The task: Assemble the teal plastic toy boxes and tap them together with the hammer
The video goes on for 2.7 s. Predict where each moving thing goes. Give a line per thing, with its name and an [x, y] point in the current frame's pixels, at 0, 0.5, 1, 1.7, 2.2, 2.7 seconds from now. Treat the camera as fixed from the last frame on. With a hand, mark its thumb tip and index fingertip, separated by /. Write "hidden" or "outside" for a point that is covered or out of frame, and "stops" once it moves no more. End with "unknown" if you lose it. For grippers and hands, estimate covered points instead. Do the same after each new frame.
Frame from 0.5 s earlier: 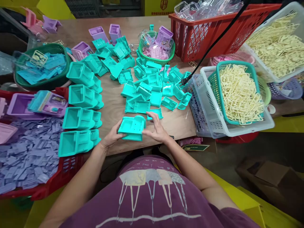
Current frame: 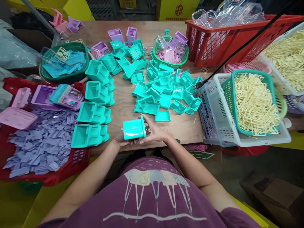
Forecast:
small hammer with black handle: [177, 141] [177, 141] [152, 128] [141, 134] [137, 128] [144, 125]
right hand: [140, 143]/[140, 113] [143, 137]/[140, 124] [158, 134]/[158, 134] [150, 137]/[152, 138] [145, 132]/[148, 133] [153, 129]/[154, 133]

